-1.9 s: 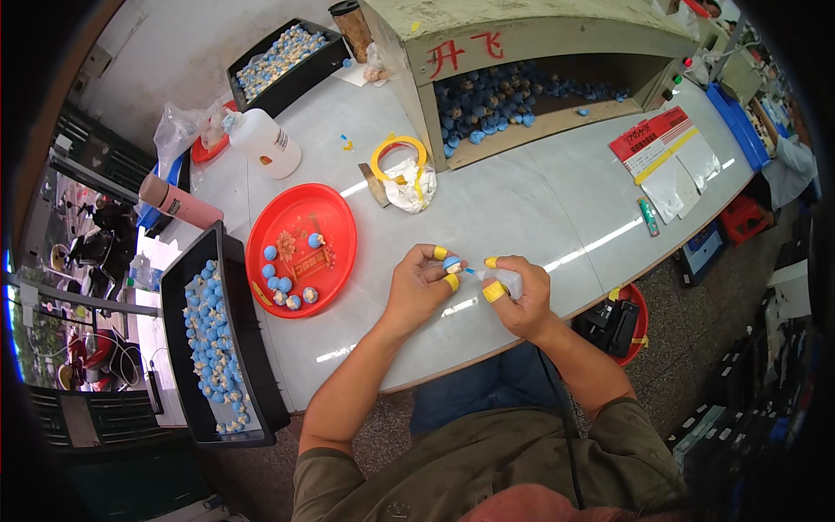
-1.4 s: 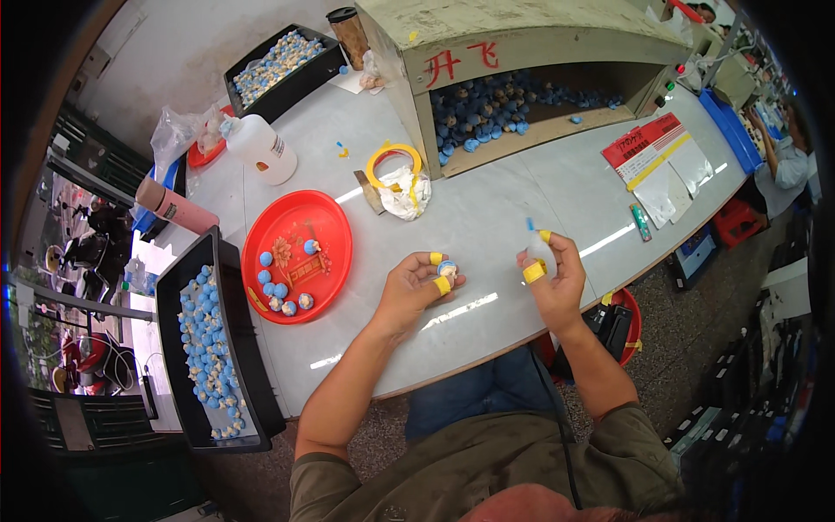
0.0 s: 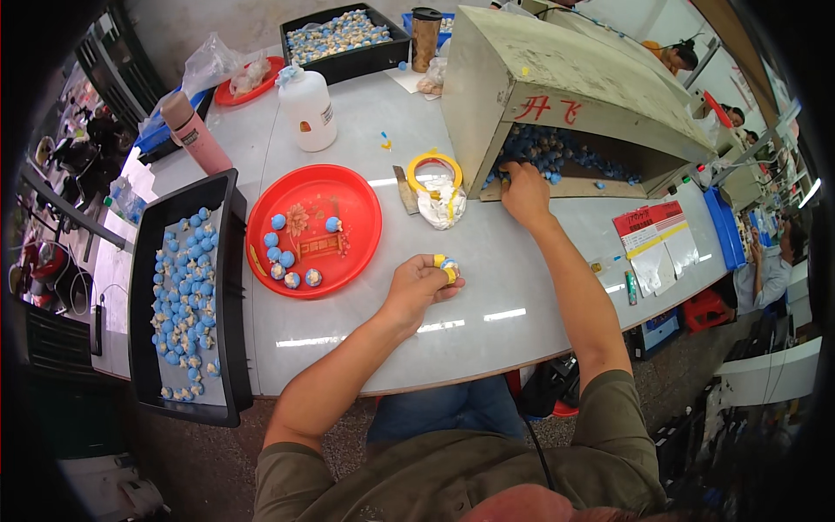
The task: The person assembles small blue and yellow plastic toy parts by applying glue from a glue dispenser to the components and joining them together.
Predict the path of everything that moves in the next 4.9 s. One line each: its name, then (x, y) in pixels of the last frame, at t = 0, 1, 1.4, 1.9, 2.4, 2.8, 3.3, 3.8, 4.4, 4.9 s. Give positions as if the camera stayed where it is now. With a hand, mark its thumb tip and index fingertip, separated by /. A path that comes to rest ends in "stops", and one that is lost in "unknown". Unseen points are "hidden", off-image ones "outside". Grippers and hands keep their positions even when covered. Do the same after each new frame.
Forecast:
left hand: (455, 268)/(450, 262) (448, 258)/(444, 250) (442, 256)/(448, 249) (447, 260)/(454, 252) (451, 259)/(456, 254) (454, 259)/(454, 254) (456, 263)/(455, 254) (457, 265)/(455, 255) (458, 261)/(463, 258) (454, 251)/(458, 263)
right hand: (515, 182)/(509, 168) (465, 263)/(466, 248) (470, 260)/(469, 243) (472, 263)/(468, 247) (472, 263)/(472, 251) (473, 264)/(472, 251) (475, 265)/(472, 252) (476, 268)/(474, 249) (473, 263)/(474, 251) (465, 252)/(471, 267)

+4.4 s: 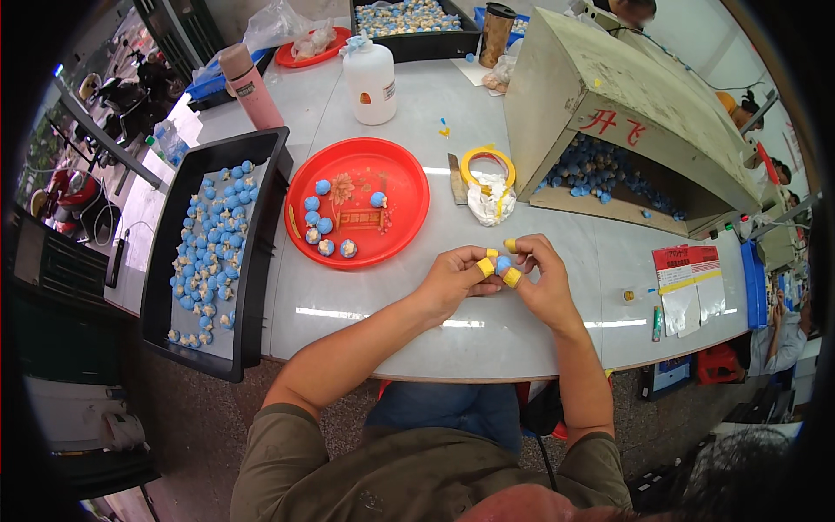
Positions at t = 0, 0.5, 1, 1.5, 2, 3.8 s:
left hand: (494, 260)/(500, 258) (492, 249)/(494, 262) (498, 258)/(496, 268) (492, 257)/(489, 271) (491, 256)/(487, 270) (481, 265)/(483, 253)
right hand: (510, 265)/(513, 253) (504, 252)/(506, 268) (506, 253)/(506, 272) (501, 255)/(498, 273) (499, 256)/(496, 274) (501, 268)/(497, 255)

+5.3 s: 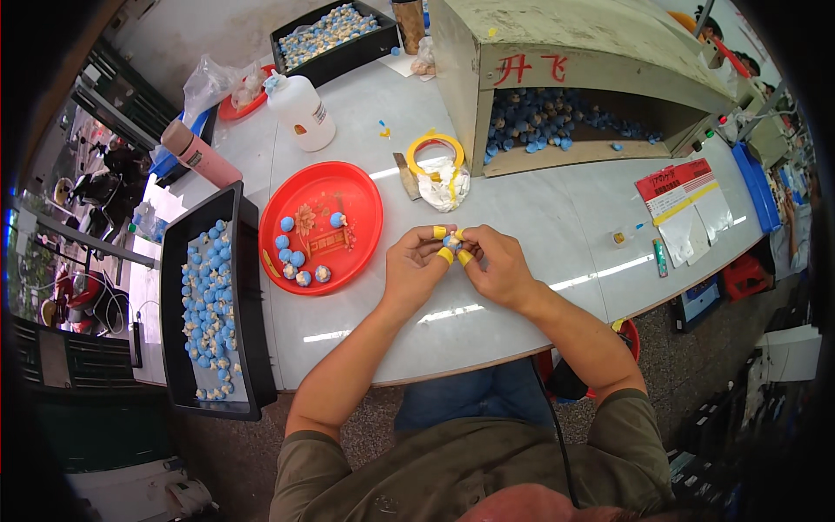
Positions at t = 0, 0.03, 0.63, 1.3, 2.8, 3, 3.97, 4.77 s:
round blue and cream toy head: (451, 243) (452, 243) (449, 245) (456, 240) (439, 236) (387, 219) (344, 263) (344, 263)
round blue and cream toy head: hidden hidden hidden hidden hidden hidden (460, 253) (455, 269)
left hand: (450, 250)/(448, 230) (451, 250)/(448, 230) (449, 252)/(447, 232) (449, 247)/(451, 230) (444, 242)/(436, 228) (397, 224)/(384, 211) (460, 265)/(462, 241) (458, 276)/(459, 261)
right hand: (467, 253)/(466, 236) (467, 253)/(466, 237) (465, 258)/(465, 241) (473, 244)/(464, 232) (463, 240)/(457, 231) (503, 193)/(500, 183) (468, 250)/(468, 215) (609, 236)/(630, 228)

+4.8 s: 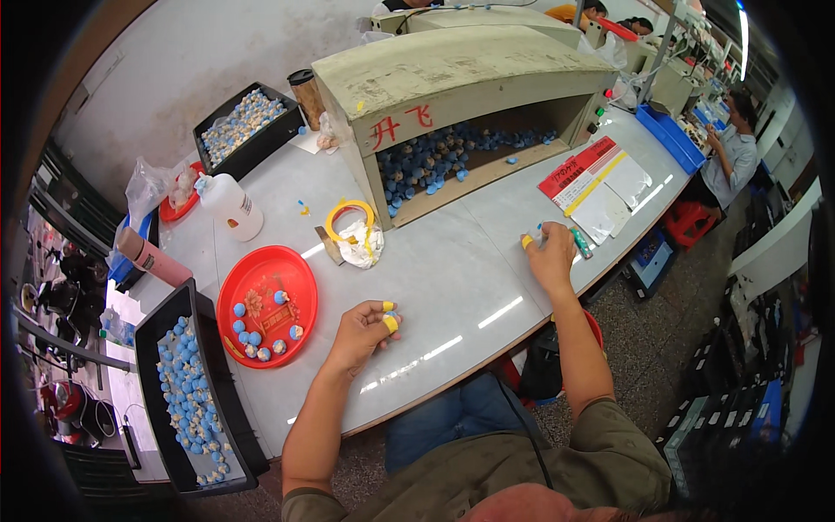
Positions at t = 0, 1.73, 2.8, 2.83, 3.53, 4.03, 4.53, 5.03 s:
small clear glue bottle with blue nozzle: (536, 241) (438, 337) (438, 336) (438, 336) (441, 333) (451, 325) (445, 325) (459, 319)
round blue and cream toy head: (393, 315) (406, 326) (407, 328) (407, 328) (406, 327) (402, 320) stops
left hand: (396, 320)/(395, 307) (407, 328)/(407, 316) (408, 333)/(408, 319) (408, 332)/(408, 319) (408, 330)/(407, 317) (404, 327)/(401, 311) (406, 328)/(399, 307) (405, 325)/(399, 303)
right hand: (529, 242)/(547, 227) (432, 337)/(434, 324) (429, 337)/(432, 324) (429, 337)/(433, 324) (430, 335)/(434, 321) (438, 329)/(441, 313) (433, 329)/(438, 313) (451, 324)/(454, 305)

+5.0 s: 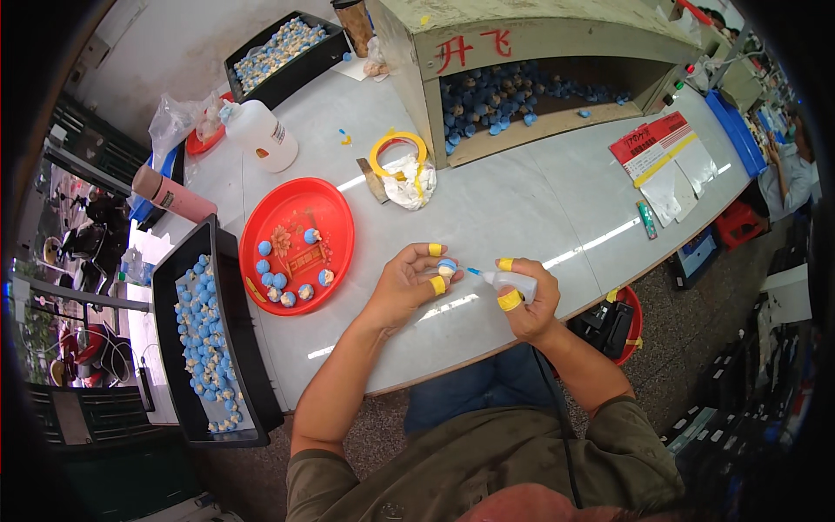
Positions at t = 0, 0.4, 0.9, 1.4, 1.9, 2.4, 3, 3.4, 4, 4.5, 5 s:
small clear glue bottle with blue nozzle: (513, 283) (569, 229) (615, 208) stops
round blue and cream toy head: (446, 268) (445, 265) (430, 257) (426, 251) (426, 248) (421, 244) (423, 239) (425, 238) (429, 241) (431, 242) (432, 248)
small blue plastic toy cap: hidden hidden hidden hidden (514, 141) (443, 195) (427, 234) (431, 232) (434, 239) stops
left hand: (449, 280)/(444, 254) (446, 273)/(445, 255) (430, 258)/(429, 251) (427, 252)/(426, 244) (427, 249)/(425, 242) (419, 244)/(420, 240) (419, 239)/(420, 235) (413, 238)/(424, 231) (422, 243)/(428, 234) (424, 244)/(427, 237) (416, 238)/(431, 247)
right hand: (501, 287)/(508, 266) (560, 229)/(565, 213) (610, 206)/(627, 198) (499, 134)/(505, 115) (512, 144)/(514, 131) (451, 200)/(449, 186) (433, 240)/(431, 222) (438, 237)/(434, 220) (446, 243)/(438, 226) (449, 245)/(441, 231) (430, 250)/(442, 246)

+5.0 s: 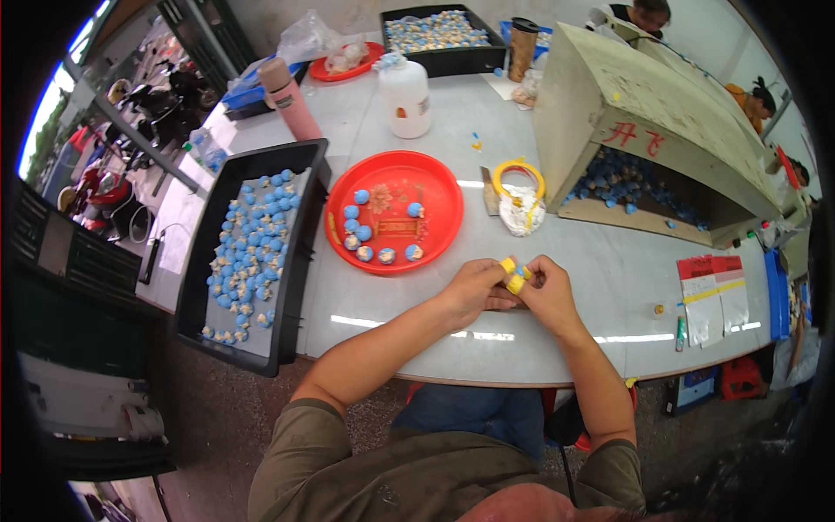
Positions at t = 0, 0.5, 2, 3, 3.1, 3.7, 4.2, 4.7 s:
right hand: (515, 275)/(525, 277) (536, 261)/(535, 277) (532, 258)/(527, 274) (525, 270)/(523, 264) (524, 271)/(523, 265) (521, 274)/(518, 270) (530, 268)/(527, 259) (527, 277)/(525, 274)

